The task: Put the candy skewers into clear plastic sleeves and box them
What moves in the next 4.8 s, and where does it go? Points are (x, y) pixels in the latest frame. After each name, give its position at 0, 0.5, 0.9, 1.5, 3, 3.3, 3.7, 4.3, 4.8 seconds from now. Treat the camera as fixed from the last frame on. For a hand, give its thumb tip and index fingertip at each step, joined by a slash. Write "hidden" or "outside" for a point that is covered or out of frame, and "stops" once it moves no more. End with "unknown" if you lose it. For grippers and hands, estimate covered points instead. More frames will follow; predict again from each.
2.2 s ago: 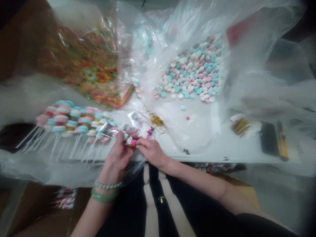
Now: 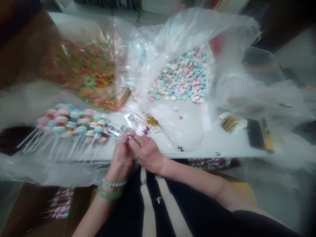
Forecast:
pastel candy skewer: (118, 135) (127, 135) (142, 130) (140, 132) (127, 136) (118, 166) (115, 174) hidden hidden
clear printed plastic sleeve: (117, 134) (126, 133) (143, 128) (141, 130) (127, 138) (117, 168) (114, 176) hidden hidden
clear printed plastic sleeve: hidden hidden (127, 131) (127, 131) (127, 131) (127, 131) (127, 131) (128, 132) (117, 143)
left hand: (131, 132)/(134, 134) (139, 143)/(138, 141) (143, 141)/(140, 145) (140, 141)/(136, 146) (124, 142)/(125, 146) (117, 147)/(132, 160) (112, 175)/(119, 164) (65, 183)/(66, 181) (119, 140)/(123, 143)
right hand: (134, 145)/(132, 145) (139, 144)/(140, 143) (146, 136)/(146, 135) (145, 143)/(140, 143) (125, 137)/(126, 142) (122, 155)/(128, 156) (111, 173)/(116, 173) (137, 134)/(137, 138) (126, 150)/(127, 146)

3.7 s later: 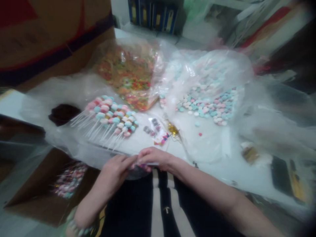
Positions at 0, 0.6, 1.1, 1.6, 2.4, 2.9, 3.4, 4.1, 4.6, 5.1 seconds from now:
pastel candy skewer: hidden hidden hidden hidden hidden hidden (114, 120) (144, 141) (152, 137) (154, 139)
clear printed plastic sleeve: (150, 132) (151, 132) (143, 138) (143, 141) (131, 146) (99, 146) (92, 147) (117, 130) (125, 129) (126, 129)
left hand: (134, 166)/(140, 158) (96, 160)/(95, 158) (148, 136)/(148, 141) (150, 138)/(148, 138) (132, 140)/(127, 141) (103, 141)/(102, 144) (95, 143)/(91, 149) (118, 131)/(119, 130) (124, 128)/(126, 130) (134, 122)/(135, 125)
right hand: (136, 163)/(139, 165) (159, 136)/(158, 140) (151, 147)/(152, 144) (149, 142)/(151, 144) (138, 148)/(140, 150) (116, 134)/(117, 138) (104, 122)/(112, 125) (159, 154)/(158, 160) (168, 150)/(165, 155) (168, 151)/(168, 157)

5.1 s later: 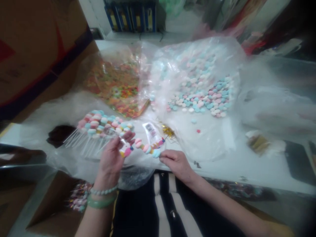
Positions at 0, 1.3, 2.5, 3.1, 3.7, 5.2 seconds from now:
pastel candy skewer: (146, 148) (145, 150) (141, 132) (146, 141) (146, 143) (141, 143)
clear printed plastic sleeve: (118, 142) (137, 142) (133, 142) (126, 139) (122, 139) (127, 134)
left hand: (122, 134)/(124, 137) (142, 142)/(142, 144) (137, 141)/(138, 142) (127, 140)/(128, 138) (125, 138)/(124, 139) (139, 137)/(140, 139)
right hand: (161, 159)/(162, 165) (154, 157)/(153, 162) (147, 143)/(150, 146) (159, 152)/(157, 156) (165, 154)/(159, 153) (153, 157)/(151, 159)

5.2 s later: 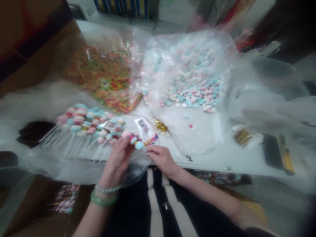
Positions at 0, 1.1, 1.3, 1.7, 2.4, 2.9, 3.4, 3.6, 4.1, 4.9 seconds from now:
clear printed plastic sleeve: (118, 131) (123, 132) (121, 130) (121, 137) (121, 138) (119, 140) (121, 136) (124, 135) (126, 136) (122, 139)
left hand: (131, 134)/(132, 136) (134, 132)/(136, 137) (124, 127)/(130, 129) (123, 130)/(128, 134) (128, 132)/(130, 137) (127, 134)/(130, 138) (127, 132)/(130, 135) (126, 132)/(128, 133) (131, 130)/(132, 134) (127, 132)/(129, 137)
right hand: (147, 154)/(144, 156) (139, 150)/(141, 151) (142, 149)/(143, 150) (146, 149)/(145, 151) (144, 150)/(142, 152) (146, 151)/(143, 152) (144, 152)/(143, 154) (143, 154)/(143, 156) (142, 152)/(143, 155) (145, 149)/(144, 152)

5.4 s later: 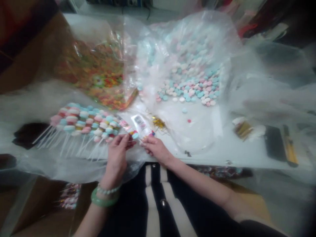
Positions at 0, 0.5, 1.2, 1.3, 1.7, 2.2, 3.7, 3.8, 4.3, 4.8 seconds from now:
pastel candy skewer: (129, 130) (129, 136) (129, 160) (134, 163) (134, 167) (136, 154) (138, 149) (135, 150) (127, 155) (119, 151)
clear printed plastic sleeve: (125, 127) (124, 131) (125, 158) (130, 162) (130, 164) (133, 152) (137, 148) (133, 150) (125, 155) (117, 150)
left hand: (130, 134)/(129, 137) (132, 141)/(131, 144) (125, 153)/(128, 152) (128, 154)/(132, 153) (125, 158)/(129, 159) (139, 153)/(140, 152) (144, 156)/(142, 157) (145, 155)/(144, 153) (143, 152)/(147, 147) (136, 151)/(141, 149)
right hand: (142, 144)/(143, 146) (144, 152)/(142, 155) (147, 168)/(146, 172) (147, 172)/(146, 176) (148, 178)/(148, 183) (148, 167)/(150, 169) (151, 154)/(151, 153) (150, 156)/(151, 154) (145, 159)/(145, 158) (138, 166)/(135, 164)

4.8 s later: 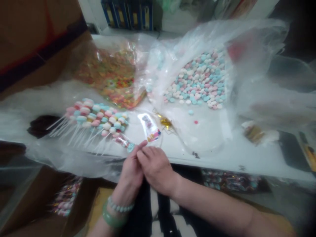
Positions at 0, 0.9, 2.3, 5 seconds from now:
pastel candy skewer: (125, 143) (144, 140) (152, 142) hidden
clear printed plastic sleeve: (123, 141) (144, 137) (153, 140) hidden
gold twist tie: hidden (154, 136) (144, 149) hidden
left hand: (142, 144)/(147, 144) (143, 150)/(143, 156) (150, 150)/(147, 159) (99, 155)/(98, 154)
right hand: (144, 159)/(140, 158) (159, 139)/(157, 137) unknown

